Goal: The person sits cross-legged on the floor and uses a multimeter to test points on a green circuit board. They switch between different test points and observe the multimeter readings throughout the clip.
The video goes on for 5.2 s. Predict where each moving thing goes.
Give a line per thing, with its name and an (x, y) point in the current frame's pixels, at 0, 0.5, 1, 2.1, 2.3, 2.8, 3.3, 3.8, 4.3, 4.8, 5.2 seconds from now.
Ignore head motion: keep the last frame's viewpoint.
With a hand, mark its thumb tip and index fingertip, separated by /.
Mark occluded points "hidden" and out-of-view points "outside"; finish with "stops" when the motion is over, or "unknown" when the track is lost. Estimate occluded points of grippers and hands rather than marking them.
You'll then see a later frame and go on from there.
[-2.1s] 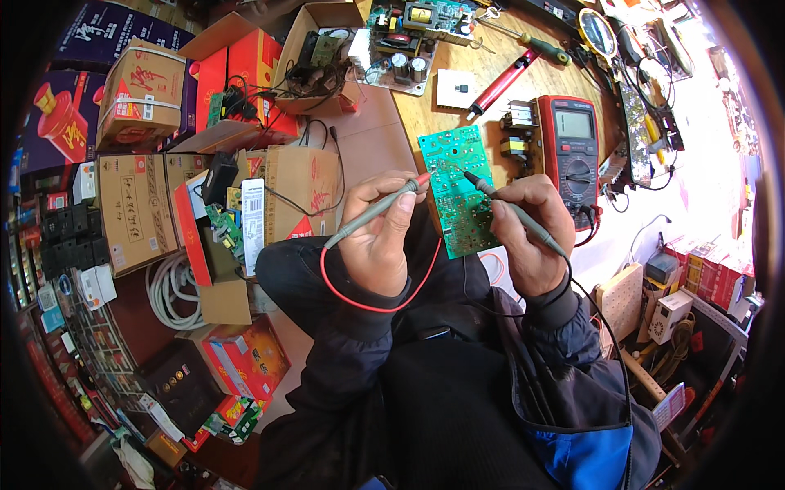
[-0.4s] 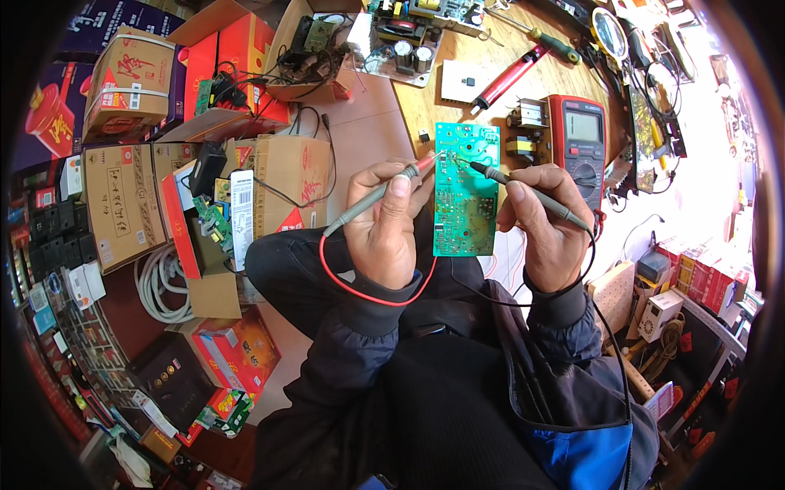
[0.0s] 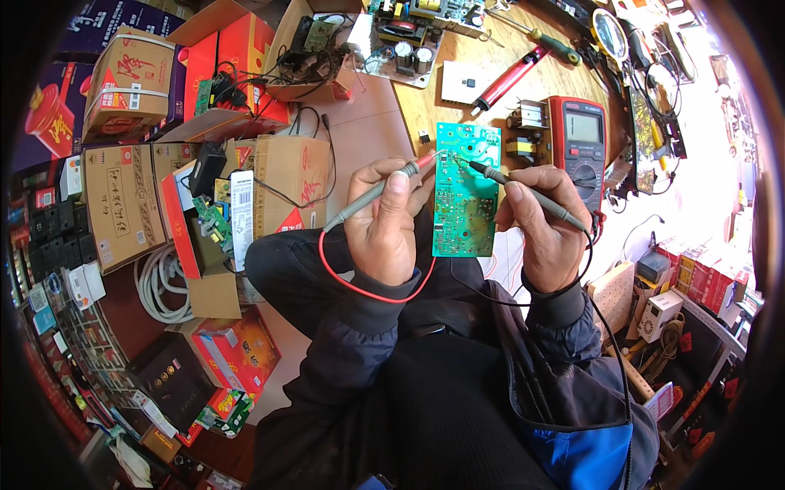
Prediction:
grey multimeter probe with red tip and lead: (379, 190) (378, 176) (404, 152) stops
left hand: (395, 175)/(400, 165) (408, 169)/(413, 178) (432, 169)/(435, 168) stops
right hand: (514, 188)/(511, 181) (512, 189)/(511, 183) (513, 187)/(513, 188) (491, 188)/(497, 179) (488, 189)/(494, 178) (490, 188)/(496, 178) (489, 188)/(494, 177) (483, 190)/(488, 177) (486, 189)/(492, 176) stops

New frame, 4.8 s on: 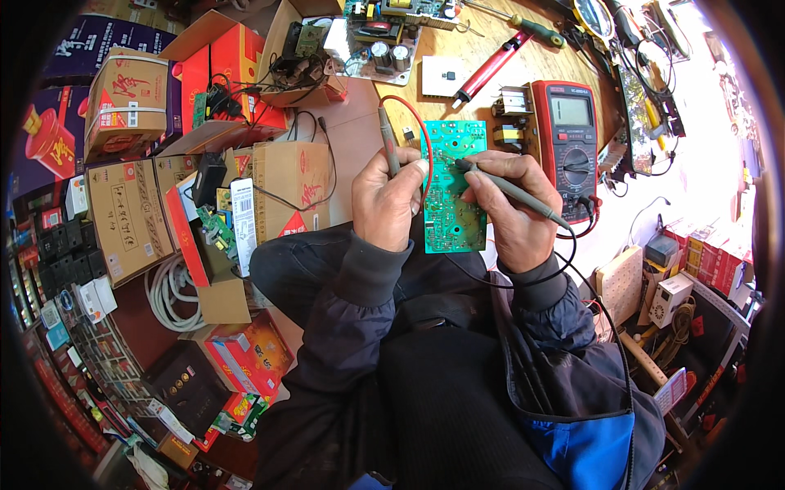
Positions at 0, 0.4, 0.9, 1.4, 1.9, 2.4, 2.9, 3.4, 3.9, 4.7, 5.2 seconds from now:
grey multimeter probe with red tip and lead: (390, 148) (390, 149) (391, 149) (390, 148) (389, 148) (390, 149) (389, 149) (389, 148) (388, 148) (374, 147) (278, 223)
grey multimeter probe with black tip and lead: (513, 191) (515, 192) (508, 193) (513, 190) (512, 191) (517, 191) (512, 190) (513, 190) (514, 190) (533, 200) (539, 214)
left hand: (418, 162)/(422, 163) (418, 162)/(423, 163) (419, 161)/(421, 157) (419, 161)/(421, 158) (418, 161)/(420, 158) (418, 160)/(420, 157) (418, 161)/(418, 158) (418, 160)/(419, 157) (416, 159)/(418, 155) (398, 155)/(405, 156) (258, 198)/(293, 208)
right hand: (474, 179)/(478, 168) (477, 179)/(482, 167) (470, 182)/(475, 170) (474, 180)/(479, 168) (474, 180)/(479, 168) (477, 179)/(481, 167) (475, 178)/(479, 165) (475, 179)/(480, 165) (473, 180)/(478, 166) (494, 186)/(501, 171) (501, 196)/(508, 184)

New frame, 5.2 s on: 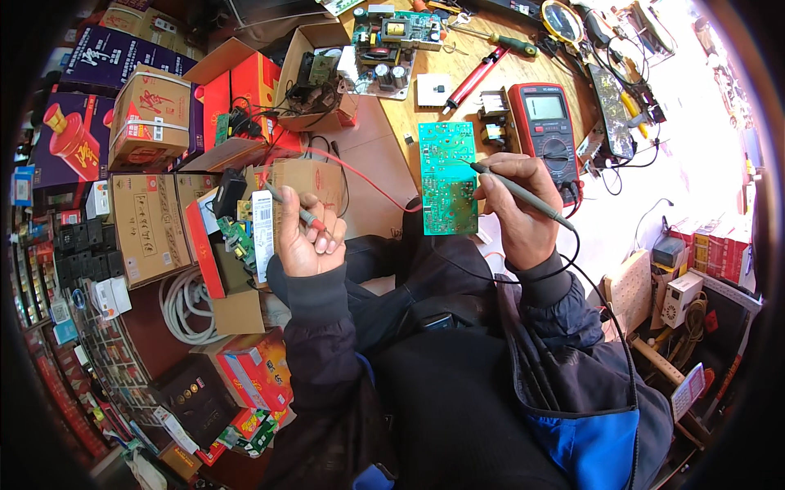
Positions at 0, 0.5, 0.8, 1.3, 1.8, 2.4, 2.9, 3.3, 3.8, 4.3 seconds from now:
grey multimeter probe with red tip and lead: (298, 212) (364, 159) (371, 159) stops
grey multimeter probe with black tip and lead: (522, 194) (504, 187) (502, 187) (502, 183) (500, 183) stops
left hand: (282, 191)/(311, 200) (382, 150)/(390, 149) (396, 149)/(396, 148) (403, 147)/(399, 145) stops
right hand: (487, 181)/(492, 171) (469, 173)/(473, 158) (467, 174)/(472, 161) (468, 172)/(471, 158) stops

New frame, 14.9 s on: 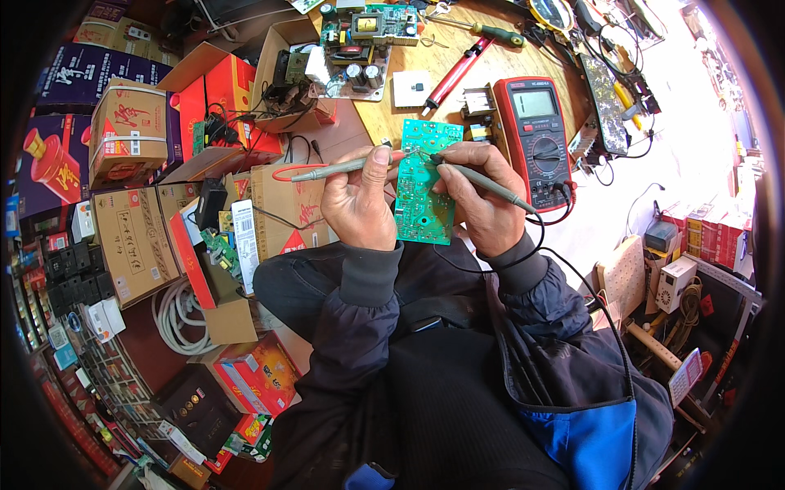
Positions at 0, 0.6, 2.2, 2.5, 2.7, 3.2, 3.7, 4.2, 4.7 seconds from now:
grey multimeter probe with red tip and lead: (350, 167) (350, 166) (348, 167) (348, 167) (349, 168) (347, 170) (346, 204) (323, 182) (326, 167)
grey multimeter probe with black tip and lead: (483, 183) (484, 181) (482, 178) (482, 178) (481, 179) (485, 177) (494, 186) (489, 205) (475, 213)
left hand: (377, 150)/(376, 149) (377, 150)/(376, 149) (376, 152)/(375, 151) (376, 152)/(376, 150) (377, 151)/(375, 150) (374, 155)/(371, 153) (370, 187)/(371, 185) (352, 165)/(350, 166) (360, 154)/(347, 157)
right hand: (445, 173)/(447, 158) (445, 174)/(447, 159) (446, 170)/(446, 153) (445, 169)/(445, 153) (445, 169)/(445, 153) (448, 169)/(449, 150) (457, 177)/(459, 153) (450, 192)/(455, 172) (441, 198)/(444, 182)

